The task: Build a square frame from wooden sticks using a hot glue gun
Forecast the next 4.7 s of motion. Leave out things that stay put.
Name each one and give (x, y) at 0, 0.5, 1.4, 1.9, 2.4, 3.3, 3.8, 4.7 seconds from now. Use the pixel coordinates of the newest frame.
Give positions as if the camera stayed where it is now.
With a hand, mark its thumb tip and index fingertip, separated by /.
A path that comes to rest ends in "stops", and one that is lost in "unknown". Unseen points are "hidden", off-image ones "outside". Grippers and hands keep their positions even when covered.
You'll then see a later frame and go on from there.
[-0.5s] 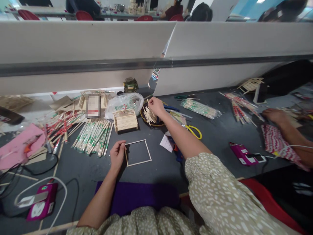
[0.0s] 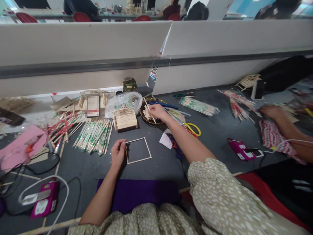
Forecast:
long wooden stick: (150, 110) (165, 94) (150, 115) hidden hidden hidden hidden hidden
bunch of wooden sticks: hidden hidden hidden hidden hidden (156, 122) (151, 130) (145, 131)
left hand: (125, 141)/(127, 141) (127, 142)/(127, 141) (128, 142)/(130, 142) (129, 142)/(130, 143) (128, 142)/(130, 142) (126, 142)/(127, 142) (127, 143)/(129, 142) (144, 145)/(144, 147)
right hand: (148, 112)/(148, 114) (155, 103)/(159, 103) (150, 110)/(149, 113) (148, 108)/(148, 108) unknown

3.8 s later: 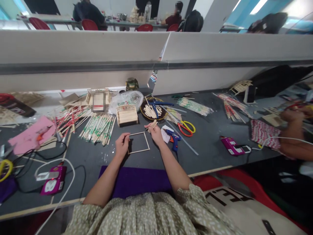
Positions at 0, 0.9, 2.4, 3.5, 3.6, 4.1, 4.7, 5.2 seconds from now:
bunch of wooden sticks: (151, 125) (146, 124) (140, 123) (141, 132) (146, 127) (155, 127) (155, 127) (147, 131)
left hand: (129, 135)/(130, 135) (144, 134)/(144, 138) (138, 131)/(137, 136) (138, 131)/(140, 137) (135, 129)/(142, 136) (128, 125)/(137, 132) (138, 130)/(139, 132) (147, 139)/(147, 143)
right hand: (149, 127)/(148, 127) (140, 126)/(140, 126) (147, 118)/(146, 119) (141, 130)/(136, 130) (145, 127)/(141, 127) (150, 124)/(150, 124) (151, 124)/(151, 125) (142, 128)/(143, 129)

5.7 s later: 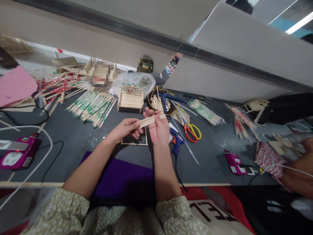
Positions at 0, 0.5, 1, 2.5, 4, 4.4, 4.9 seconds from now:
bunch of wooden sticks: (151, 120) (149, 122) (146, 127) (149, 125) (136, 121) (134, 118) (146, 122)
left hand: (145, 124)/(142, 129) (140, 116)/(143, 130) (145, 131)/(144, 136) (151, 131)/(148, 133) (143, 124)/(142, 126) (140, 119)/(139, 119) (147, 130)/(144, 131)
right hand: (155, 112)/(157, 113) (157, 112)/(157, 113) (149, 116)/(147, 117) (156, 118)/(157, 119) (150, 126)/(149, 126) (140, 128)/(134, 127) (142, 122)/(137, 121)

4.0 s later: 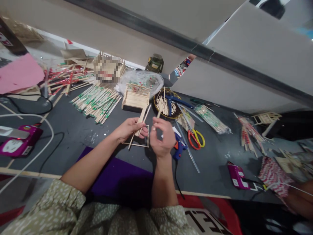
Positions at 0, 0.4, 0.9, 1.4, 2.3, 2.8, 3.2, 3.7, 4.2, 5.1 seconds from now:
bunch of wooden sticks: (140, 121) (138, 118) (150, 124) (145, 126) (148, 127) (149, 127) (153, 125) (152, 122) (149, 122) (123, 113)
left hand: (147, 125)/(145, 127) (144, 120)/(144, 119) (151, 132)/(147, 133) (147, 132)/(141, 135) (144, 134)/(146, 134) (145, 134)/(143, 136) (150, 132)/(146, 133) (146, 122)/(139, 124) (141, 121)/(136, 123) (129, 115)/(131, 123)
right hand: (155, 128)/(153, 128) (143, 129)/(138, 127) (146, 123)/(142, 121) (141, 125)/(137, 121) (142, 127)/(137, 127) (143, 125)/(139, 127) (157, 119)/(154, 120) (157, 118)/(152, 117) (152, 119)/(148, 119) (141, 128)/(137, 135)

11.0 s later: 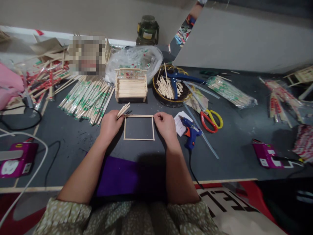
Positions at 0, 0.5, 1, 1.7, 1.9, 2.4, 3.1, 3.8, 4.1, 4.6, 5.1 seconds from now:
bunch of wooden sticks: (124, 110) (123, 110) (124, 110) (125, 111) (125, 111) (125, 111) (124, 110) (124, 110) (124, 110) (118, 107) (109, 107)
left hand: (122, 115)/(123, 118) (122, 116)/(123, 118) (123, 115)/(123, 117) (123, 116)/(125, 116) (124, 116)/(125, 115) (123, 116)/(125, 115) (123, 115)/(123, 118) (123, 115)/(124, 118) (123, 115)/(123, 118) (120, 113)/(120, 112) (107, 114)/(106, 113)
right hand: (157, 117)/(152, 119) (156, 116)/(152, 119) (156, 117)/(153, 119) (156, 117)/(153, 119) (157, 117)/(153, 119) (157, 117)/(153, 119) (157, 116)/(153, 119) (157, 116)/(153, 118) (156, 116)/(152, 118) (159, 113)/(156, 113) (140, 128)/(134, 118)

